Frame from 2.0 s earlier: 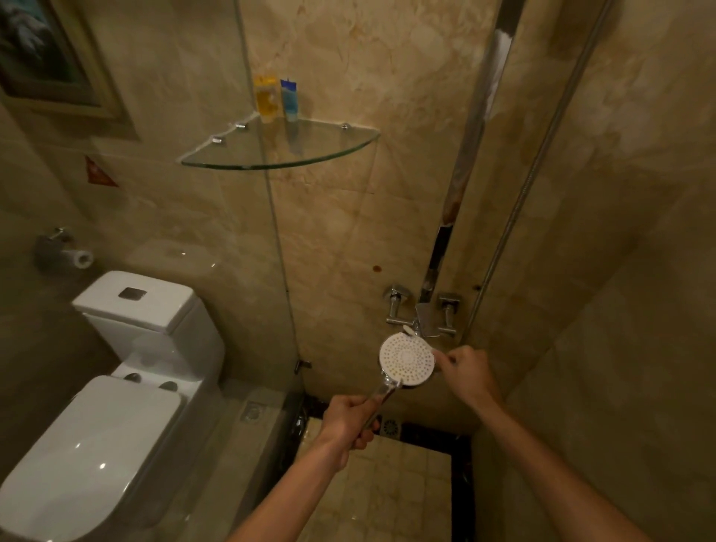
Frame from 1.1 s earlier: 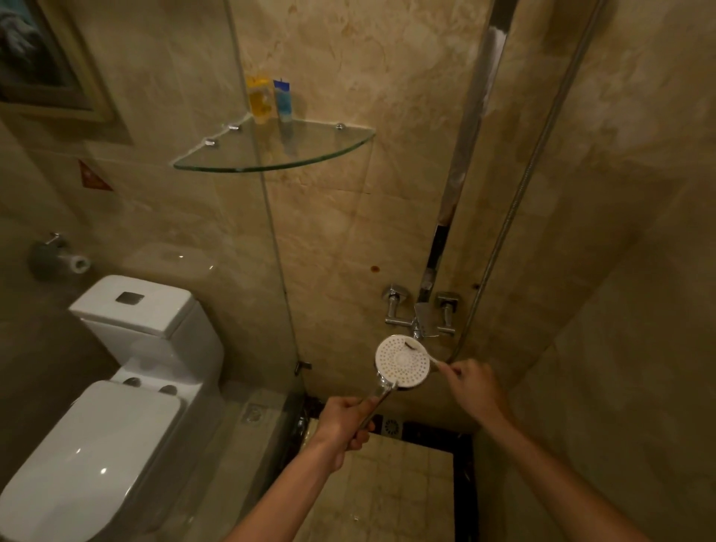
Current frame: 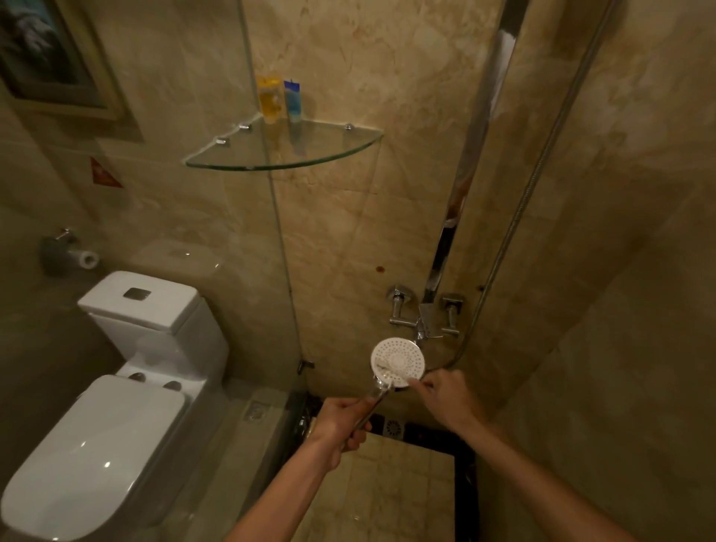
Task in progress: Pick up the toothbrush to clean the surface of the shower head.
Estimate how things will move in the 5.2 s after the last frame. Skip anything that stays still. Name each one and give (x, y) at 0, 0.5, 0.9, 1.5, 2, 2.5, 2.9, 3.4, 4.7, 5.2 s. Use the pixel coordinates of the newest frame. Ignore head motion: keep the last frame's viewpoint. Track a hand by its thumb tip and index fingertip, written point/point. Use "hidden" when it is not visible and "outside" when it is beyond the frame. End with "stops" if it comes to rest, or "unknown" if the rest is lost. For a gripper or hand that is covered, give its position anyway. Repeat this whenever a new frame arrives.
white and chrome shower head: (395, 368) (396, 373) (397, 376) (401, 372) (398, 371) (402, 369) (403, 370) (401, 370) (405, 373) (410, 368)
white toothbrush: (404, 378) (411, 360) (420, 359) (422, 376) (414, 387) (424, 389) (421, 389) (435, 377) (451, 381) (451, 381)
left hand: (373, 398)/(372, 417) (374, 403)/(372, 421) (370, 405)/(370, 423) (377, 401)/(375, 419) (378, 403)/(377, 419) (380, 399)/(380, 416) (381, 398)/(379, 415) (377, 399)/(375, 415) (383, 401)/(380, 416) (387, 396)/(386, 413)
right hand: (409, 382)/(423, 404) (417, 364)/(426, 381) (429, 362)/(440, 382) (425, 377)/(439, 401) (421, 389)/(442, 416) (431, 394)/(446, 420) (430, 394)/(448, 422) (444, 383)/(455, 407) (463, 387)/(472, 407) (461, 390)/(469, 415)

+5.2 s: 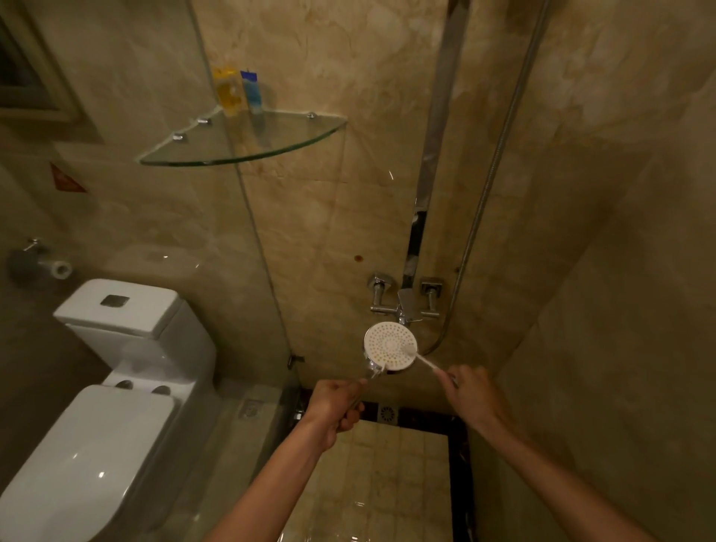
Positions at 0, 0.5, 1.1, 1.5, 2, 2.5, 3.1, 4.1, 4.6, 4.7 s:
white toothbrush: (427, 362) (415, 376) (433, 350) (424, 358) (431, 355) (424, 350) (410, 374) (400, 359) (411, 335) (405, 344)
left hand: (366, 381)/(365, 398) (363, 374)/(362, 392) (368, 377)/(366, 394) (362, 376)/(360, 393) (364, 380)/(361, 398) (360, 379)/(356, 398) (357, 386)/(357, 403) (353, 380)/(346, 399) (354, 378)/(349, 396) (356, 376)/(351, 394)
right hand: (437, 370)/(446, 393) (426, 383)/(439, 408) (441, 355)/(452, 376) (436, 366)/(443, 389) (440, 363)/(451, 390) (432, 356)/(439, 379) (417, 380)/(426, 407) (407, 364)/(418, 389) (419, 342)/(427, 362) (411, 349)/(419, 368)

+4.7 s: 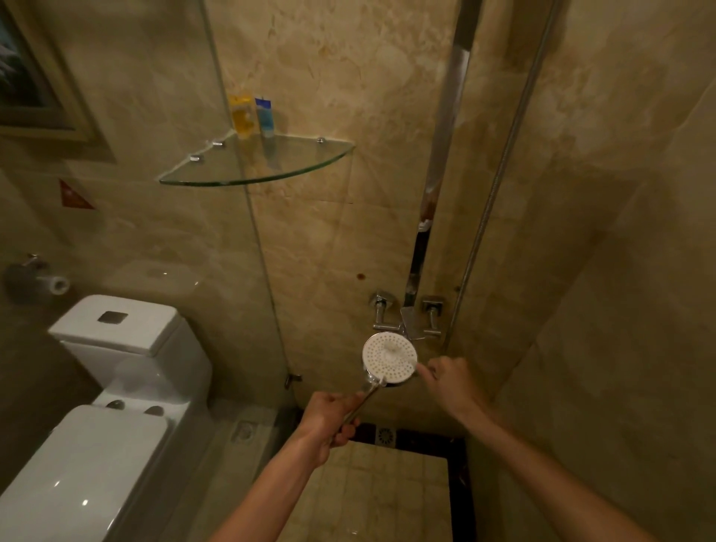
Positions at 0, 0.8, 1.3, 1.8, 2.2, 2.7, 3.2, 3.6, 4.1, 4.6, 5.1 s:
white toothbrush: (412, 361) (404, 361) (391, 376) (406, 356) (410, 351) (415, 351) (418, 343) (409, 348) (406, 361) (416, 358) (408, 378)
right hand: (417, 366)/(426, 386) (409, 362)/(420, 385) (399, 379)/(413, 399) (413, 360)/(421, 379) (417, 356)/(426, 374) (422, 358)/(430, 376) (426, 349)/(437, 369) (417, 353)/(427, 374) (412, 365)/(424, 388) (421, 363)/(432, 383) (417, 384)/(432, 408)

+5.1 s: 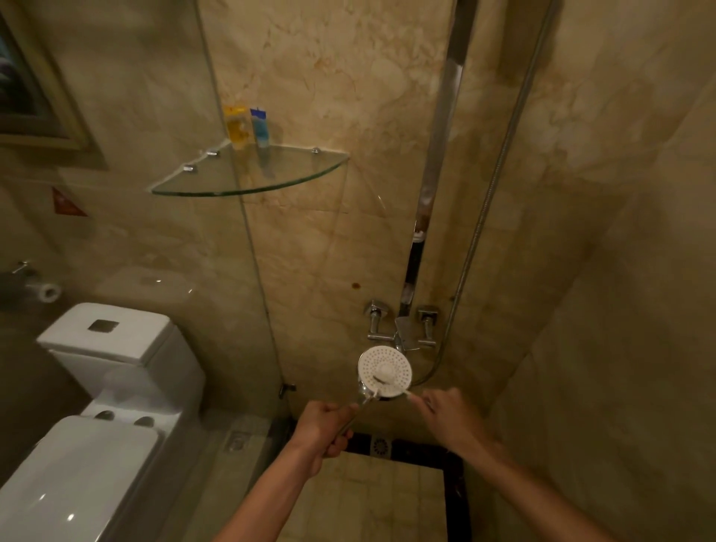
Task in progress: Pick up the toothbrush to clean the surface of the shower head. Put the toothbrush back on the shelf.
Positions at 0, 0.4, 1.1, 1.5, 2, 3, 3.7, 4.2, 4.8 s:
white and chrome shower head: (381, 377) (380, 376) (386, 368) (384, 368) (380, 370) (363, 371) (290, 320) (279, 319) (296, 309)
white toothbrush: (402, 390) (405, 394) (425, 396) (422, 386) (408, 397) (394, 357) (300, 185) (271, 162) (275, 164)
left hand: (357, 405)/(352, 424) (355, 406)/(351, 426) (361, 400)/(357, 421) (355, 401)/(356, 419) (352, 402)/(353, 421) (342, 405)/(340, 424) (275, 361)/(276, 382) (266, 360)/(269, 379) (281, 350)/(283, 371)
right hand: (411, 396)/(426, 422) (417, 403)/(428, 427) (436, 403)/(447, 426) (429, 395)/(438, 421) (419, 404)/(432, 431) (405, 363)/(417, 382) (314, 184)/(319, 190) (297, 154)/(295, 155) (292, 166)/(289, 162)

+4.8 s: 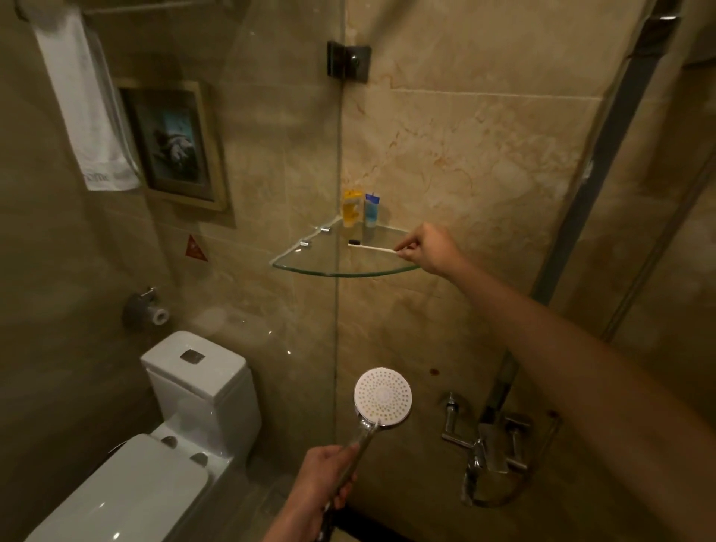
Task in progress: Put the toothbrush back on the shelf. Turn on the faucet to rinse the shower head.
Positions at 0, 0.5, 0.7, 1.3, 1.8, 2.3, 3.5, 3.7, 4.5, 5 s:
white and chrome shower head: (380, 402) (410, 388) (443, 379) (488, 354) (491, 359) (505, 366) (397, 476) (393, 489) (404, 495) (404, 497)
metal shower hose: (619, 316) (619, 316) (619, 316) outside outside outside outside outside outside outside
left hand: (357, 447)/(357, 475) (405, 444)/(414, 464) (434, 435)/(440, 449) (475, 403)/(484, 426) (485, 403)/(490, 427) (486, 417)/(497, 435) (385, 524)/(387, 540) (380, 540)/outside outside outside
right hand: (399, 253)/(396, 248) (500, 224)/(496, 220) (625, 211)/(617, 209) outside outside outside (480, 437)/(478, 456) (488, 440)/(487, 458) (494, 449)/(492, 469) (495, 444)/(493, 462)

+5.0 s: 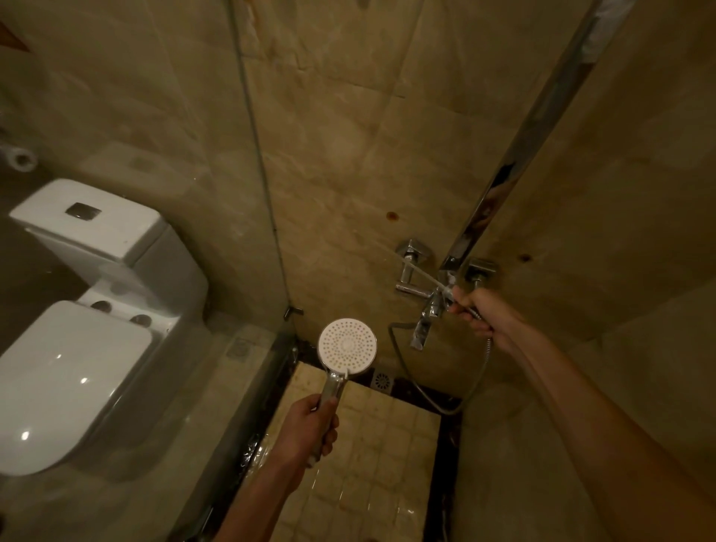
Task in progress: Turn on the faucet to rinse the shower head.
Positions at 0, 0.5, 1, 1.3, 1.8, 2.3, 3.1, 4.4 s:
white and chrome shower head: (346, 352) (339, 356) (343, 354) (348, 351) (351, 344) (351, 341) (355, 344) (360, 344)
metal shower hose: (456, 410) (448, 448) (398, 435) (384, 425) (394, 419) (383, 412) (389, 416) (391, 411)
left hand: (334, 398)/(338, 416) (329, 400)/(335, 412) (333, 386)/(337, 394) (340, 375)/(343, 386) (343, 366)/(346, 374) (343, 360)/(346, 374) (346, 364)/(349, 376) (351, 365)/(353, 378)
right hand: (456, 293)/(451, 311) (430, 330)/(432, 355) (374, 366)/(380, 386) (364, 363)/(371, 381) (373, 352)/(380, 365) (369, 341)/(378, 362) (378, 347)/(384, 363) (378, 344)/(389, 356)

